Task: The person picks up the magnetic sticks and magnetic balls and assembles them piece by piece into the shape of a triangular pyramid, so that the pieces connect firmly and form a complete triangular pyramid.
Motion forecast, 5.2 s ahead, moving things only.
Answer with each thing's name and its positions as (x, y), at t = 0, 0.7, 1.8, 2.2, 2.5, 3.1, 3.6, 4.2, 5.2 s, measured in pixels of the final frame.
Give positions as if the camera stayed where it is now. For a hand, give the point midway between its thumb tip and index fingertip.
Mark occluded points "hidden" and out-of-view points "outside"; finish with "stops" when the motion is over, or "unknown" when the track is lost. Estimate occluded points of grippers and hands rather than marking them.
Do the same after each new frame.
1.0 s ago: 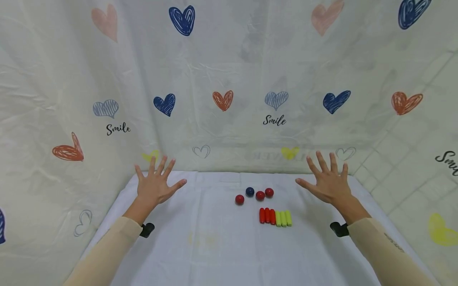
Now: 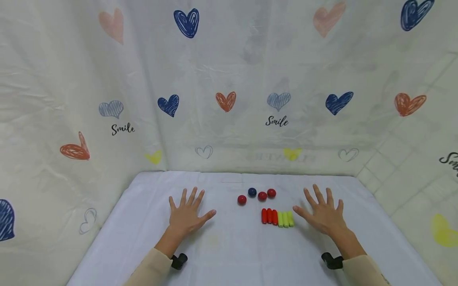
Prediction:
red magnetic ball: (242, 200) (242, 200) (241, 200) (241, 201) (239, 203) (236, 205) (233, 209) (226, 210) (222, 210)
yellow-green magnetic stick: (291, 218) (291, 218) (297, 211) (280, 204) (263, 204) (249, 205) (245, 209) (239, 210) (234, 211)
left hand: (215, 202) (241, 199) (249, 201) (248, 201) (247, 203) (244, 205) (243, 210) (236, 212) (232, 213)
right hand: (307, 199) (297, 209) (304, 213) (287, 205) (270, 205) (256, 206) (253, 209) (266, 201) (280, 193)

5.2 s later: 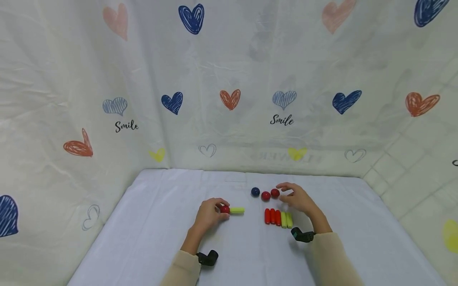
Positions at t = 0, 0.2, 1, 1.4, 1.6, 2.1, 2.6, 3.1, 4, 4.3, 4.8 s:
red magnetic ball: (225, 210) (225, 210) (224, 210) (224, 210) (225, 209) (224, 209) (224, 209) (224, 211) (220, 224) stops
red magnetic ball: (275, 193) (275, 193) (278, 191) (277, 192) (272, 194) (254, 204) (248, 208) (247, 207) (237, 207) (234, 205) (232, 203)
yellow-green magnetic stick: (237, 211) (237, 210) (236, 209) (237, 210) (237, 209) (237, 209) (236, 209) (236, 210) (230, 213) (228, 212) (226, 211)
right hand: (284, 193) (283, 193) (282, 192) (281, 193) (276, 195) (258, 205) (252, 209) (252, 209) (258, 201) (279, 191) (295, 208)

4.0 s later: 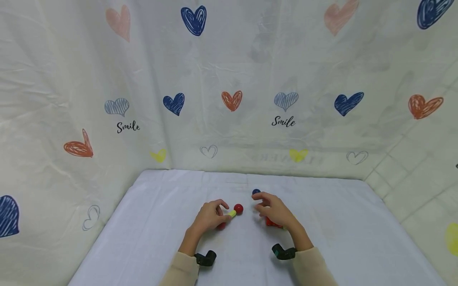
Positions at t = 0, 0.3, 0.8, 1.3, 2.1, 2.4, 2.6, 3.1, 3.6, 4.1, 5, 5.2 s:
yellow-green magnetic stick: (291, 222) (291, 222) (291, 222) (291, 222) (296, 220) (298, 220) (298, 218) (283, 213) (257, 216) (243, 213) stops
right hand: (260, 203) (280, 193) (296, 211) (296, 220) (301, 220) (304, 221) (304, 220) (288, 213) (263, 217) (248, 214) (244, 215) (244, 215)

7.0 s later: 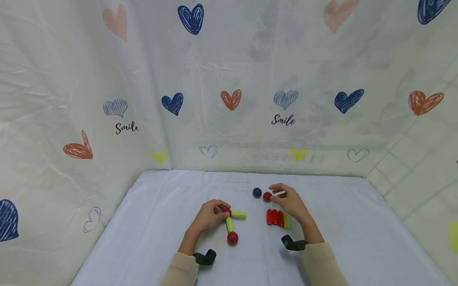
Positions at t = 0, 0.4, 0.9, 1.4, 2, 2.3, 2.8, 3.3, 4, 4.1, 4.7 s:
red magnetic ball: (233, 238) (232, 237) (232, 237) (233, 237) (234, 236) (235, 236) (234, 235) (237, 234) (241, 232) (241, 232) (243, 230)
red magnetic ball: (267, 196) (267, 196) (268, 197) (269, 198) (260, 207) (253, 210) (250, 211) (250, 215) (250, 213) (249, 212) (249, 210)
right hand: (277, 193) (274, 195) (272, 198) (274, 199) (264, 208) (258, 210) (254, 214) (254, 218) (263, 208) (269, 205) (291, 216)

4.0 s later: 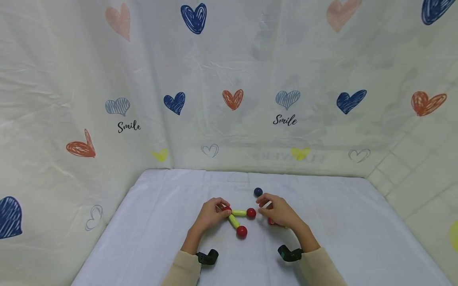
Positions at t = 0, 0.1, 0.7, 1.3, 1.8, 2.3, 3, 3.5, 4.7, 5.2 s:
yellow-green magnetic stick: (287, 220) (287, 220) (287, 220) (293, 220) (292, 217) (277, 213) (255, 213) (249, 213) stops
right hand: (264, 208) (270, 205) (292, 216) (299, 217) (297, 214) (283, 210) (260, 210) (254, 211) (255, 216) (265, 206)

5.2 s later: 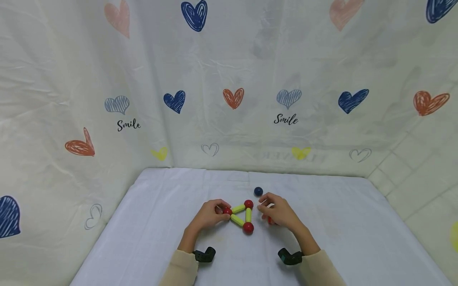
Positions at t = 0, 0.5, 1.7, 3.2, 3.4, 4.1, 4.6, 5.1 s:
red magnetic ball: (248, 228) (251, 220) (252, 216) (252, 217) (252, 217) (252, 217) (252, 223) (246, 235)
red magnetic ball: (248, 204) (243, 199) (239, 197) (239, 198) (239, 198) (239, 197) (244, 200) (249, 209)
yellow-green magnetic stick: (248, 215) (246, 209) (245, 207) (245, 206) (245, 207) (245, 206) (247, 211) (249, 218)
red magnetic stick: (282, 218) (282, 218) (286, 219) (258, 207) (256, 207) (253, 208) (253, 214) (247, 226)
right hand: (265, 206) (288, 208) (289, 216) (264, 205) (261, 205) (262, 205) (281, 209) (282, 214)

